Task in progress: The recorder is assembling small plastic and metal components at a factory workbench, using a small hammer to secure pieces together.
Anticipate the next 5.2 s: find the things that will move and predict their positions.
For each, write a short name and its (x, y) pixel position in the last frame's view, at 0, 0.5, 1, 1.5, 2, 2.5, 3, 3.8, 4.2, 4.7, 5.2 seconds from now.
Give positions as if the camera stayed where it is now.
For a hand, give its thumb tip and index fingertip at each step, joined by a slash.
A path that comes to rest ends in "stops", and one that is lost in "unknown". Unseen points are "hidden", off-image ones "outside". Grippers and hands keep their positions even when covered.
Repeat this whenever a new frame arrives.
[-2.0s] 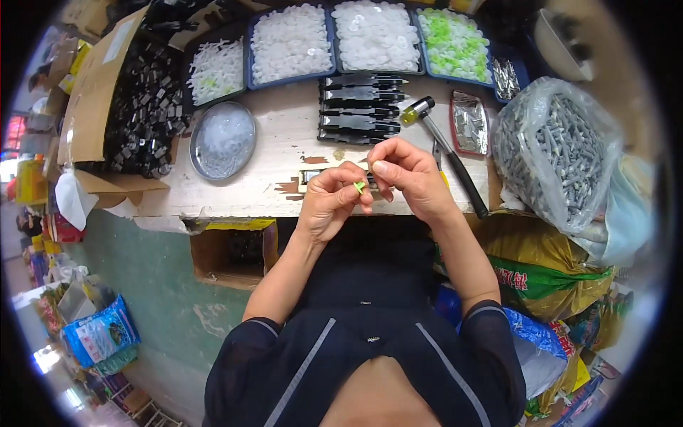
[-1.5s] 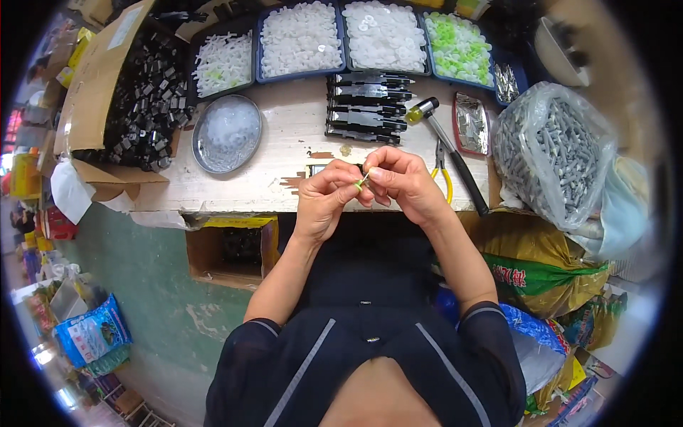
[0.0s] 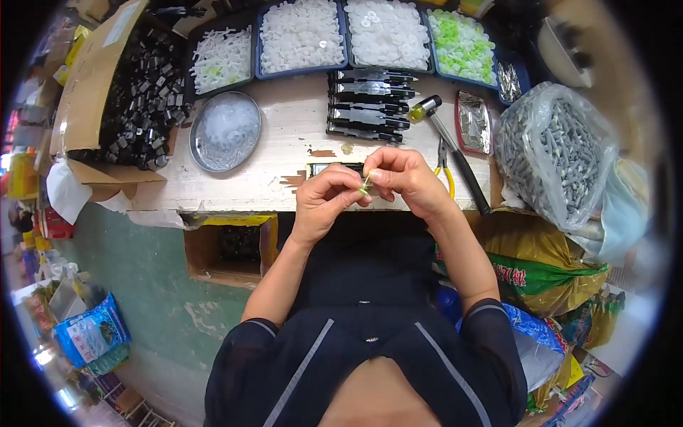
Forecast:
small green plastic gear: (364, 191) (364, 175) (364, 162) (350, 168) stops
thin metal pin: (367, 181) (364, 172) (364, 164) (359, 165) (354, 167) (350, 168) hidden hidden hidden hidden hidden
left hand: (359, 194)/(359, 186) (356, 180)/(359, 173) (347, 169)/(346, 158) (346, 179)/(344, 171) (344, 179)/(343, 167) (344, 180)/(343, 170) (345, 178)/(344, 170) (346, 177)/(345, 172) (348, 177)/(345, 172) (351, 174)/(352, 167) (294, 102)/(289, 95)
right hand: (370, 172)/(368, 174) (369, 170)/(365, 166) (373, 168)/(373, 161) (359, 174)/(361, 168) (362, 171)/(364, 166) (360, 172)/(361, 168) (362, 171)/(365, 167) (360, 175)/(360, 172) (387, 160)/(385, 153) (577, 141)/(577, 135) (569, 150)/(573, 144)

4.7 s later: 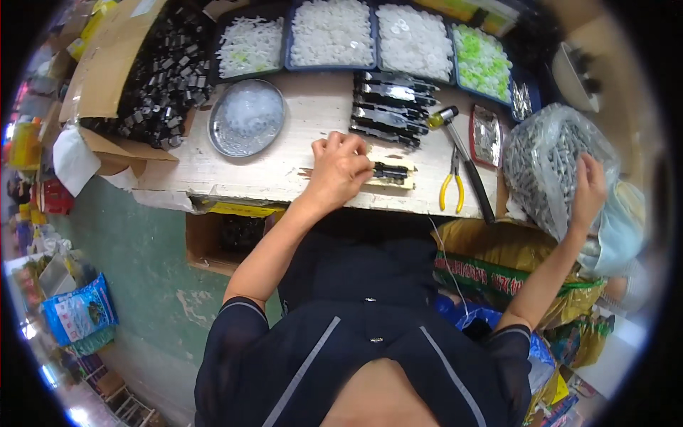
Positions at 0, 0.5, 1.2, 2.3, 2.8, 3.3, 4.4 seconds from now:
grey cylindrical part: hidden hidden hidden (453, 158) (400, 168) (390, 159) (391, 168)
small white plastic rod: hidden hidden (243, 22) (244, 132) (299, 136) (363, 157) (378, 166)
left hand: (368, 175)/(370, 168) (320, 99)/(316, 91) (242, 27)/(244, 23) (245, 134)/(244, 130) (297, 143)/(297, 133) (359, 163)/(360, 153) (367, 176)/(376, 166)
right hand: (582, 163)/(582, 158) (573, 172)/(577, 167) (579, 171)/(584, 164) (449, 161)/(450, 149) (394, 172)/(396, 159) (388, 169)/(390, 154) (391, 175)/(391, 160)

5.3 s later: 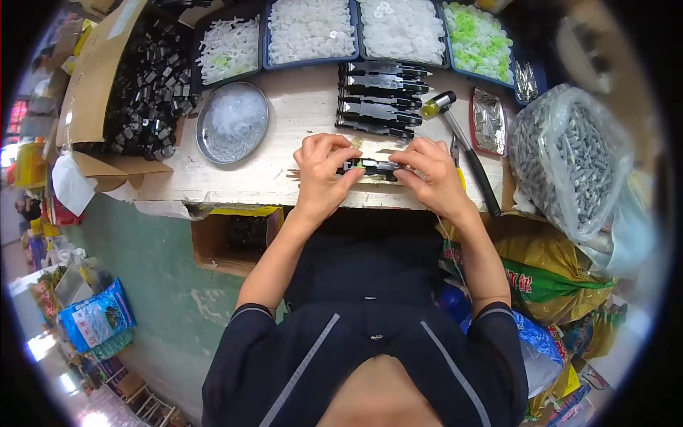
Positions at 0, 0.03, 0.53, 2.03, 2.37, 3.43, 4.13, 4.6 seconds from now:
small hammer with yellow head: (466, 147) (466, 147) (466, 147) (466, 147) (466, 147) (466, 147) (468, 147) (478, 161)
black plastic housing cover: hidden hidden hidden hidden outside (352, 165) (369, 167) (370, 165)
left hand: (359, 174)/(358, 155) (360, 174)/(359, 155) (361, 173)/(359, 161) (357, 183)/(357, 179) (358, 178)/(351, 177) (327, 173)/(328, 150) (329, 177)/(348, 166) (328, 176)/(362, 165)
right hand: (401, 173)/(397, 162) (400, 174)/(396, 162) (394, 175)/(389, 161) outside outside (345, 177)/(337, 154) (458, 132)/(458, 122) (462, 150)/(462, 137)

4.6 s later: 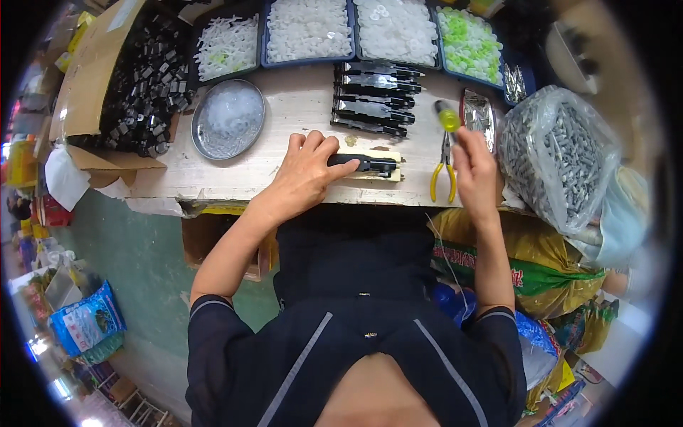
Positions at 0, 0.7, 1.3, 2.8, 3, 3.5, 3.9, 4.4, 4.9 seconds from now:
small hammer with yellow head: (470, 158) (442, 190) (424, 190) (469, 171) (459, 157) stops
black plastic housing half: hidden hidden hidden (367, 167) (380, 140) (374, 108) (378, 95) stops
black plastic housing cover: (363, 163) (363, 162) (352, 160) (367, 164) (380, 137) (374, 105) (378, 91) stops
black plastic housing half: hidden hidden hidden hidden hidden hidden hidden (385, 35) (371, 163)
left hand: (323, 173)/(357, 162) (323, 173)/(356, 162) (323, 158)/(348, 130) (339, 168)/(358, 150) (353, 144)/(368, 130) (340, 107)/(340, 99) (191, 144)/(186, 138) (176, 125)/(163, 122) (198, 145)/(187, 138)
right hand: (454, 148)/(454, 135) (406, 177)/(407, 162) (385, 175)/(386, 160) (459, 147)/(457, 129) (455, 135)/(450, 115) outside outside (388, 52)/(387, 32) (363, 183)/(352, 159)

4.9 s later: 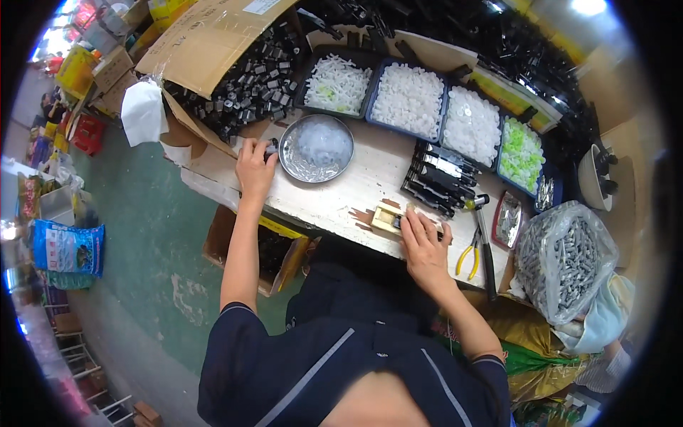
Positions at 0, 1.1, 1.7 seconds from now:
black plastic housing half: (418, 228) (399, 220) (404, 221)
small black and silver block: (271, 147) (376, 211) (387, 213)
bunch of black and silver blocks: (239, 144) (270, 158) (270, 158)
left hand: (275, 155)/(268, 144) (371, 217)/(378, 204) (384, 213)/(384, 208)

